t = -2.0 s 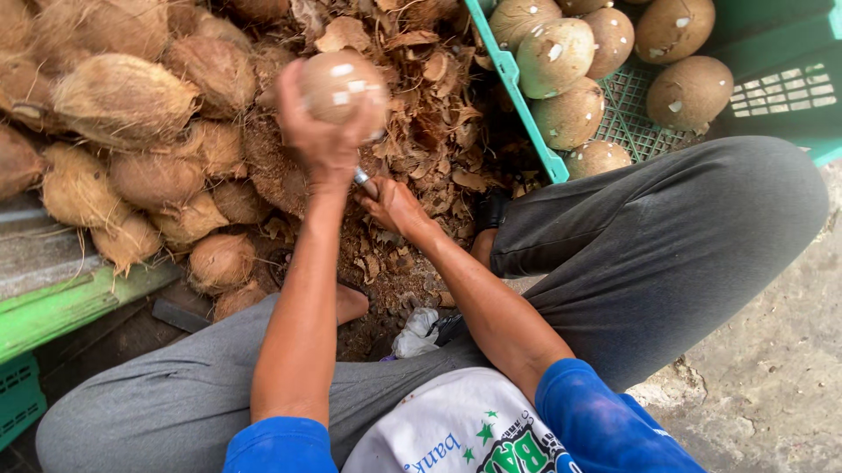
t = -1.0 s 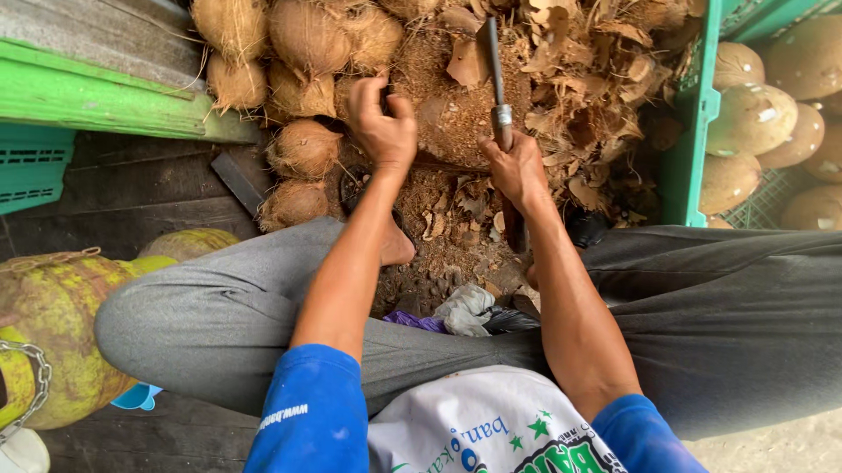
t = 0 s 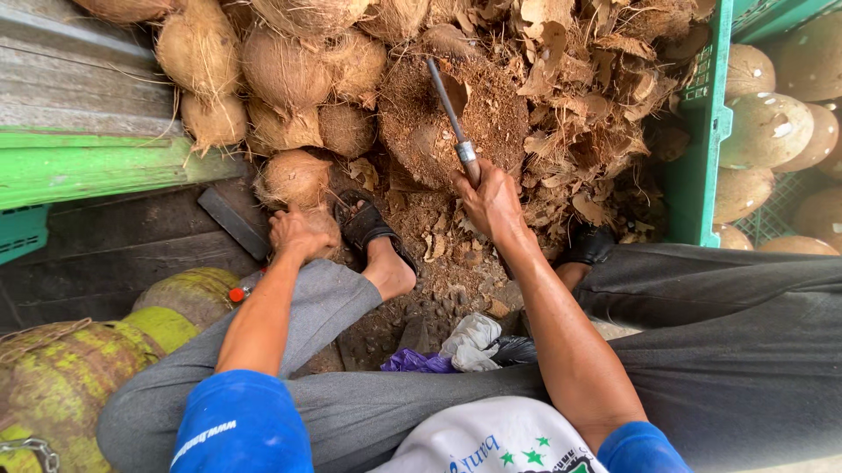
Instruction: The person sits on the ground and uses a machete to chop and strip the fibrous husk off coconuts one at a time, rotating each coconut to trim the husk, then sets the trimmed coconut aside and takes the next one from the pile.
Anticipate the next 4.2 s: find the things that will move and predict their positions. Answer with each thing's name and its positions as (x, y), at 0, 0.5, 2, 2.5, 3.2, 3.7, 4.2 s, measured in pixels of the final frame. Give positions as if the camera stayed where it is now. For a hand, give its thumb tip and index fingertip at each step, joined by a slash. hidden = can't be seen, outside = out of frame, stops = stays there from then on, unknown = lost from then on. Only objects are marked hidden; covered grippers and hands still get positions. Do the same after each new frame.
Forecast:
wooden-handled hatchet: (466, 152) (583, 127) (515, 163) (522, 161) (530, 137) (516, 157) (516, 159)
brown fibrous coconut: (311, 231) (363, 127) (440, 121) (454, 119) (444, 120) (433, 115) (434, 123)
left hand: (334, 244)/(291, 207) (389, 135)/(338, 82) (433, 71)/(432, 84) (454, 69)/(443, 82) (419, 71)/(419, 97) (461, 88)/(413, 43) (429, 76)/(403, 84)
right hand: (461, 175)/(464, 192) (561, 151)/(566, 164) (500, 177)/(504, 186) (504, 179)/(505, 191) (511, 165)/(515, 183) (499, 177)/(507, 195) (500, 178)/(503, 191)

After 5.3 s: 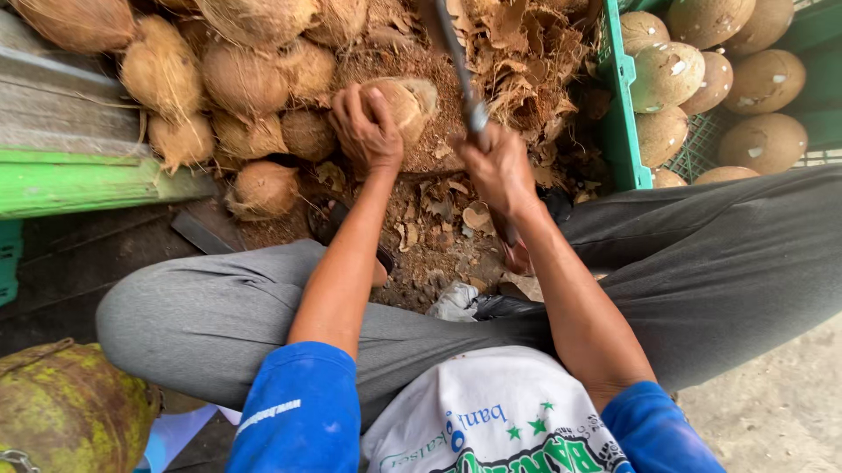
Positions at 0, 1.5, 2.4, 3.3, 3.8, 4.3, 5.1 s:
wooden-handled hatchet: (476, 118) (447, 147) (458, 148) (437, 133) stops
brown fibrous coconut: (391, 114) (377, 116) (393, 117) (376, 126) (381, 147) (381, 145) (383, 126)
left hand: (373, 91)/(364, 88) (379, 80)/(361, 88) (398, 93)/(378, 82) (377, 117)/(359, 94) (377, 132)/(361, 112) (384, 130)/(360, 106) (414, 119)/(354, 83)
right hand: (462, 142)/(469, 158) (441, 172)/(452, 185) (449, 177)/(459, 184) (440, 96)/(452, 87) (396, 176)/(398, 183) (390, 187)/(386, 188) (435, 197)/(455, 172)

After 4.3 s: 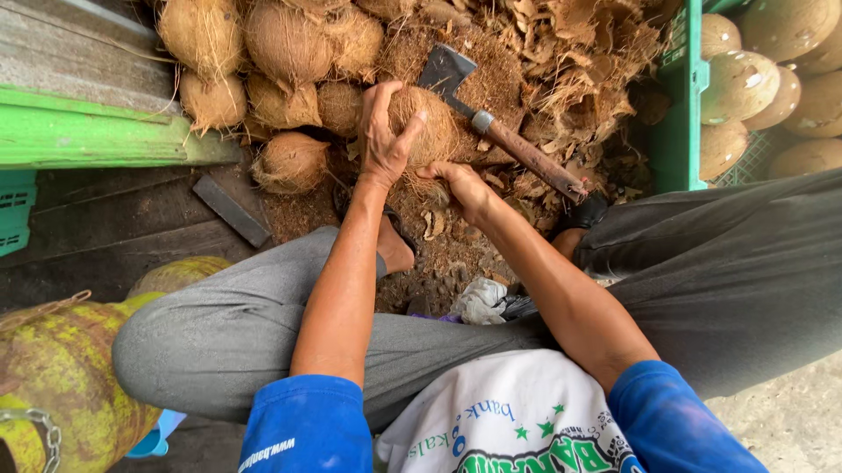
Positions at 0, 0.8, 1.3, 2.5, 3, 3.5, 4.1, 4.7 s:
wooden-handled hatchet: (482, 122) (482, 122) (482, 122) (480, 116) (618, 17) (510, 119) (562, 104) (493, 125)
brown fibrous coconut: (417, 127) (421, 107) (418, 111) (408, 104) (427, 94) (410, 98) (412, 96) (417, 97)
left hand: (423, 112)/(400, 84) (453, 104)/(395, 58) (440, 118)/(410, 79) (419, 75)/(376, 63) (434, 53)/(411, 54) (389, 53)/(395, 78) (397, 51)/(404, 78) (407, 51)/(408, 68)
right hand: (422, 173)/(414, 172) (465, 188)/(487, 163) (508, 196)/(517, 199) (518, 154)/(525, 136) (566, 94)/(579, 90) (490, 155)/(498, 165) (515, 139)/(522, 158) (479, 160)/(492, 178)

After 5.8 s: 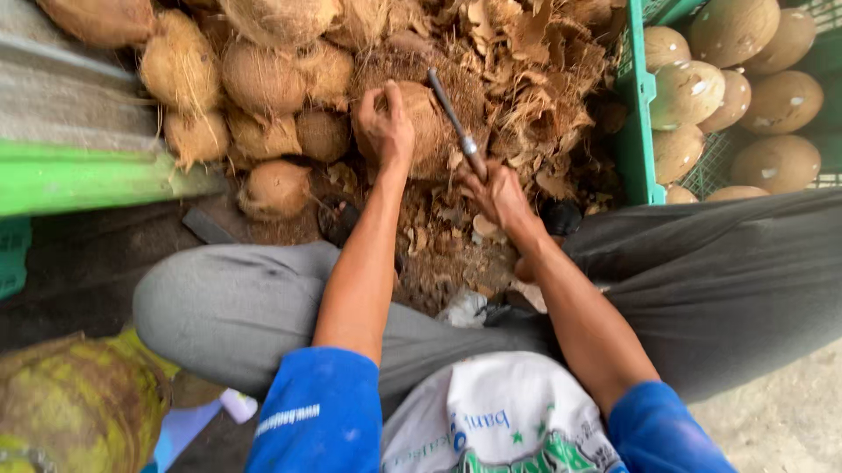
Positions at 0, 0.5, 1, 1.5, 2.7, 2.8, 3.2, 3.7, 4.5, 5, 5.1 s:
wooden-handled hatchet: (468, 147) (468, 144) (464, 138) (474, 140) (471, 143) (473, 142) (497, 127) (461, 154) (464, 150) (470, 152) (480, 138)
left hand: (390, 84)/(394, 96) (395, 86)/(392, 105) (383, 91)/(379, 101) (374, 80)/(383, 103) (386, 77)/(393, 103) (391, 77)/(393, 103) (389, 77)/(396, 99) (381, 81)/(392, 105) (408, 88)/(399, 104) (395, 90)/(401, 111) (395, 87)/(402, 109)
right hand: (459, 171)/(462, 177) (457, 170)/(463, 180) (459, 171)/(468, 181) (456, 165)/(471, 183) (464, 166)/(464, 176) (457, 162)/(466, 172) (469, 155)/(480, 169) (449, 170)/(464, 185) (459, 178)/(464, 189) (458, 176)/(475, 195) (466, 168)/(479, 187)

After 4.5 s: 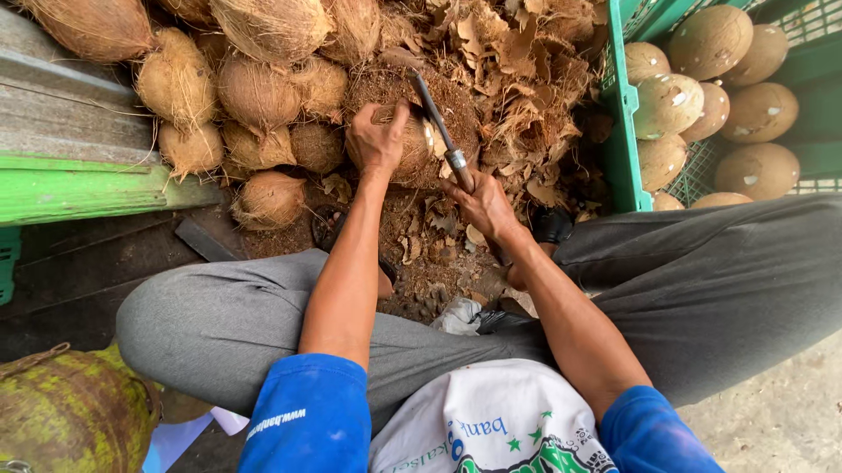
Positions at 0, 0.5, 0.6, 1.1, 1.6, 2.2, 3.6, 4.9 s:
wooden-handled hatchet: (457, 160) (462, 161) (472, 148) (463, 156) (469, 153) (485, 152) (455, 158) (453, 159)
left hand: (401, 101)/(392, 116) (388, 102)/(394, 122) (388, 99)/(395, 121) (387, 101)/(391, 118) (383, 89)/(386, 111) (384, 88)/(382, 113) (391, 99)/(385, 99) (388, 94)/(391, 112)
right hand: (452, 187)/(457, 198) (451, 185)/(468, 204) (459, 177)/(472, 195) (452, 186)/(459, 201) (457, 179)/(478, 199) (459, 168)/(458, 178) (445, 186)/(456, 202) (450, 186)/(450, 197)

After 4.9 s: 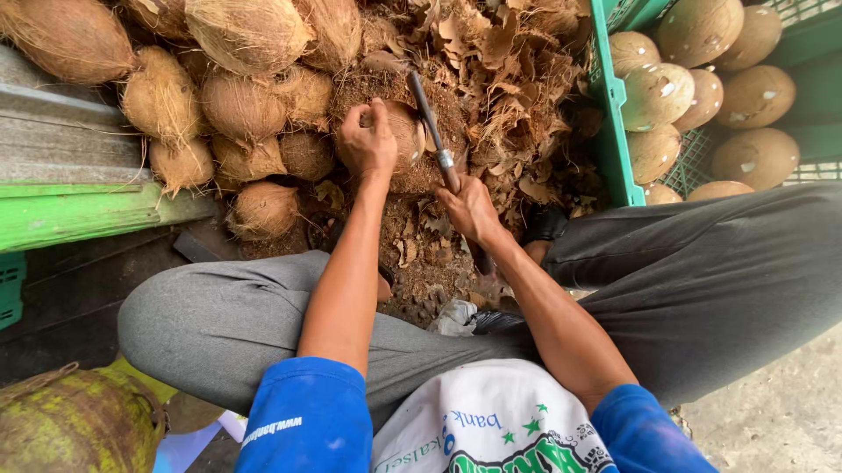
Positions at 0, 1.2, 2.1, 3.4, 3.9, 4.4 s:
wooden-handled hatchet: (445, 159) (430, 165) (436, 162) (470, 159) (443, 159) (446, 159)
brown fibrous coconut: (384, 138) (366, 147) (371, 150) (382, 136) stops
left hand: (376, 97)/(381, 114) (340, 112)/(353, 122) (359, 110)/(360, 126) (371, 95)/(374, 112) (375, 94)/(375, 114) (378, 99)/(380, 116)
right hand: (443, 186)/(444, 198) (425, 196)/(439, 206) (432, 191)/(445, 196) (442, 168)/(449, 186) (428, 180)/(448, 200) (433, 174)/(446, 189)

